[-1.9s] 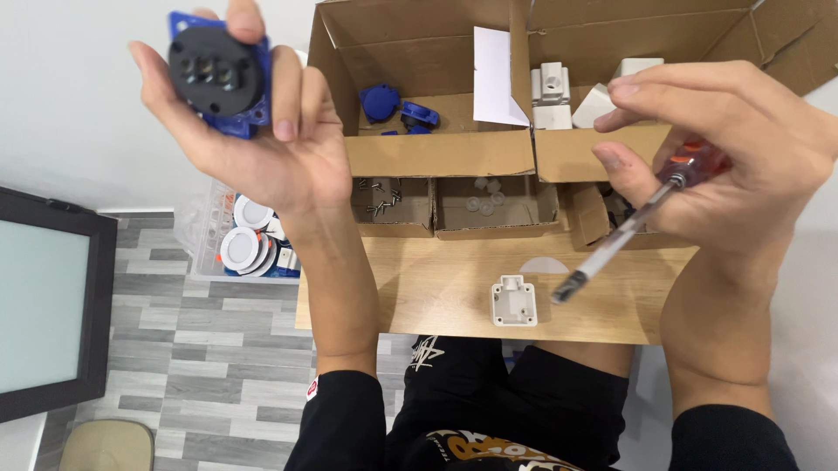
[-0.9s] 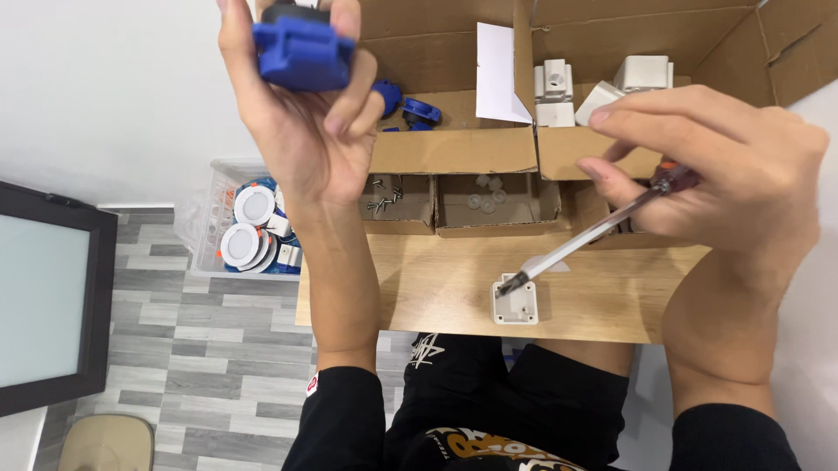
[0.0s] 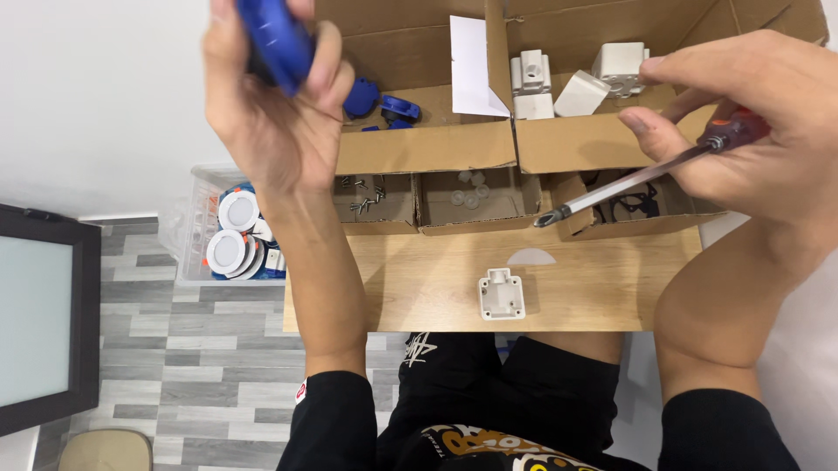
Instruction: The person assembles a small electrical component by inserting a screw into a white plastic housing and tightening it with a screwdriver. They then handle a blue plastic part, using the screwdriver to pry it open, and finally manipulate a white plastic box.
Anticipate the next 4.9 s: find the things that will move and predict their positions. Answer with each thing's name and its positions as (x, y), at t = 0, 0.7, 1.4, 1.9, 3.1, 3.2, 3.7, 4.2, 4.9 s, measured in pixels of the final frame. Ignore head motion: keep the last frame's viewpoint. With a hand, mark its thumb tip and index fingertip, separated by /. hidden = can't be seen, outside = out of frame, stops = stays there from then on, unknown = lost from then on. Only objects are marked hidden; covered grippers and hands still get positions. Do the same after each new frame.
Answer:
blue socket cover with black terminal back: (275, 42) (351, 56) (377, 103) (377, 103) (377, 103) (377, 103) hidden hidden hidden
screwdriver with red-orange handle: (681, 160) (507, 289) (516, 274) (603, 213) (588, 221) (588, 221) (597, 208) (563, 297) (587, 344)
white plastic housing: (501, 296) (491, 295) (483, 264) (544, 149) (566, 138) (567, 140) (536, 137) (446, 284) (465, 291)
thin translucent semicircular plastic piece: (530, 258) (530, 258) (530, 258) (530, 258) (530, 258) (530, 258) (530, 258) (526, 254) (563, 322)
left hand: (229, 10)/(262, 14) (366, 65)/(372, 6) (425, 95)/(415, 51) (532, 197)/(543, 69) (604, 217)/(528, 79) (601, 213)/(529, 82) (596, 197)/(497, 73) (483, 323)/(428, 249) (500, 324)/(449, 267)
right hand: (622, 100)/(653, 71) (495, 315)/(505, 280) (502, 296)/(478, 239) (527, 216)/(556, 122) (537, 206)/(624, 92) (534, 200)/(625, 94) (560, 199)/(599, 95) (545, 299)/(533, 261) (583, 323)/(571, 320)

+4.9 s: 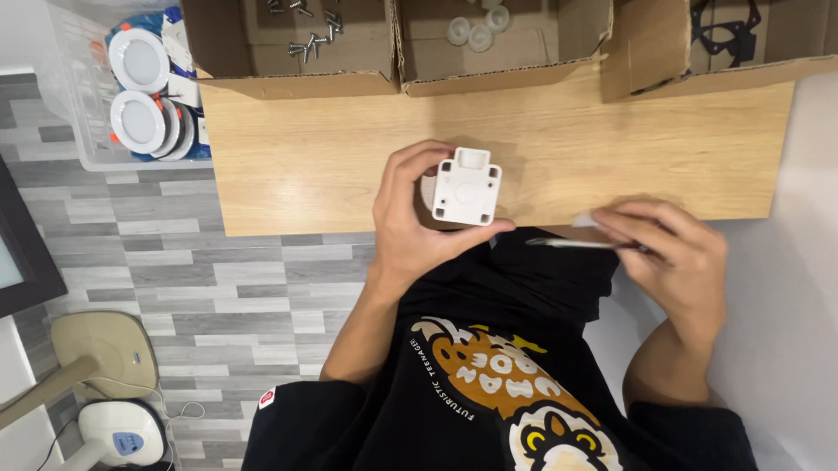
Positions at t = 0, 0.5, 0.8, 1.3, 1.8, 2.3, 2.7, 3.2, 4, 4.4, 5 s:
screwdriver with red-orange handle: (613, 246) (592, 186) (559, 180) (549, 199) (550, 201) (553, 198) (553, 202) (551, 198) (556, 203) (555, 212) (530, 205)
white plastic housing: (466, 188) (509, 199) stops
thin translucent semicircular plastic piece: (588, 220) (554, 178) (535, 188) (522, 201) (521, 203) (523, 204) (525, 207) (522, 201) (524, 205) (529, 209) (496, 195)
left hand: (512, 231)/(444, 155) (543, 235)/(498, 163) (527, 229)/(502, 159) (515, 230)/(512, 159) (514, 229)/(512, 161) (514, 234)/(511, 162) (516, 234)/(512, 163) (514, 233)/(509, 160) (517, 235)/(517, 161) (525, 241)/(513, 160) (539, 240)/(505, 164)
right hand: (610, 220)/(598, 218) (564, 185)/(567, 186) (545, 192)/(547, 188) (533, 204)/(526, 188) (532, 205)/(534, 196) (537, 206)/(536, 199) (534, 211)/(532, 194) (533, 204)/(545, 210) (537, 208)/(532, 201) (543, 214)/(541, 202) (507, 203)/(509, 187)

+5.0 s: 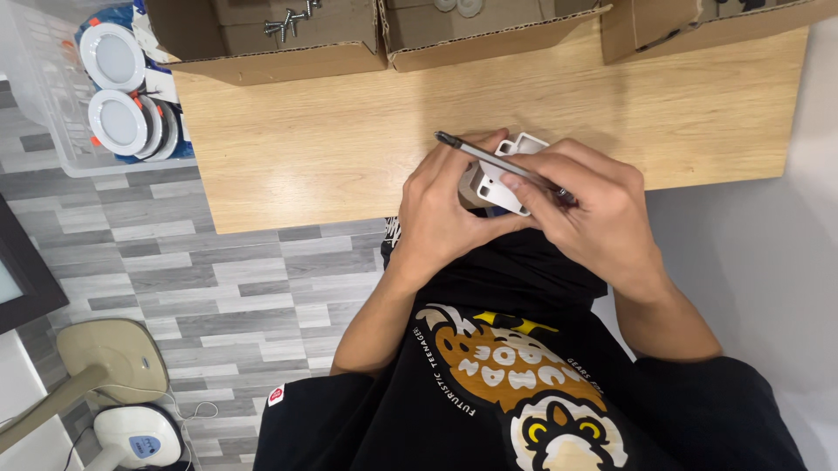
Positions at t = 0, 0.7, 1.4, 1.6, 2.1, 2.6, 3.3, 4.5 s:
screwdriver with red-orange handle: (530, 177) (526, 180) (520, 173) (531, 164) (531, 164) (531, 162) (531, 162) (545, 139)
thin translucent semicircular plastic piece: (495, 169) (494, 178) (490, 170) (497, 162) (498, 163) (497, 162) (495, 162) (509, 146)
right hand: (507, 177)/(507, 159) (503, 179)/(504, 163) (500, 176)/(496, 154) (506, 171)/(517, 168) (505, 172)/(518, 171) (507, 171)/(515, 171) (506, 167)/(517, 176) (528, 147)/(534, 158)

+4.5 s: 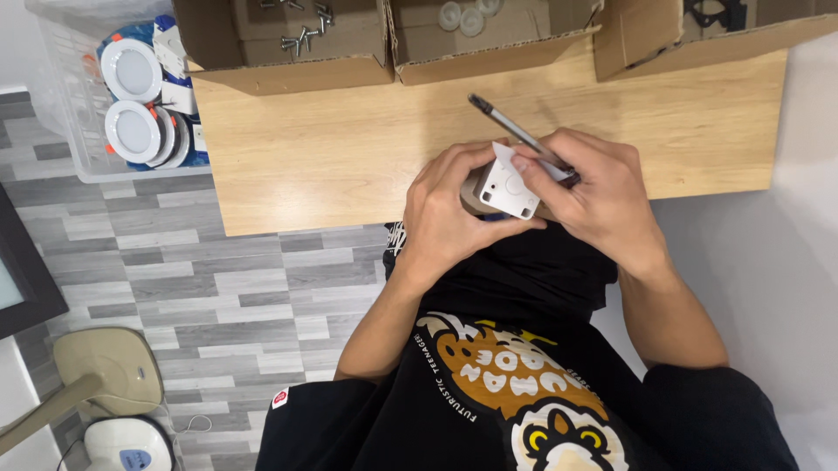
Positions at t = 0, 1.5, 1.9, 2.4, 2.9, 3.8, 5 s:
screwdriver with red-orange handle: (541, 149) (534, 151) (537, 146) (532, 148) (533, 145) (589, 139) (603, 152)
white plastic housing: (512, 183) (510, 183) (513, 184) (511, 184) (513, 183) (514, 185) outside
thin translucent semicircular plastic piece: (507, 156) (503, 157) (507, 155) (505, 156) (507, 155) (548, 148) (559, 137)
left hand: (538, 219)/(497, 150) (539, 219)/(500, 153) (538, 220)/(497, 152) (538, 220)/(498, 153) (537, 220)/(499, 153) (538, 222)/(502, 146) (756, 5)/outside
right hand: (525, 157)/(531, 167) (518, 162)/(534, 170) (522, 159)/(532, 164) (520, 161)/(530, 164) (521, 161)/(530, 164) (558, 157)/(561, 145) (575, 141)/(577, 137)

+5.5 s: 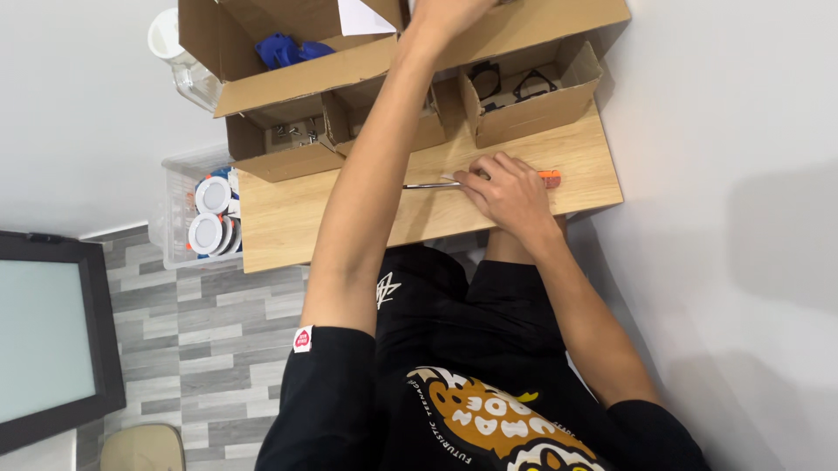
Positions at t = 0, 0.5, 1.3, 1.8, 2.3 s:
right hand: (461, 183)/(464, 183) (455, 186)/(456, 181) (461, 173)/(460, 171) (489, 174)/(461, 166) (476, 163)/(461, 164)

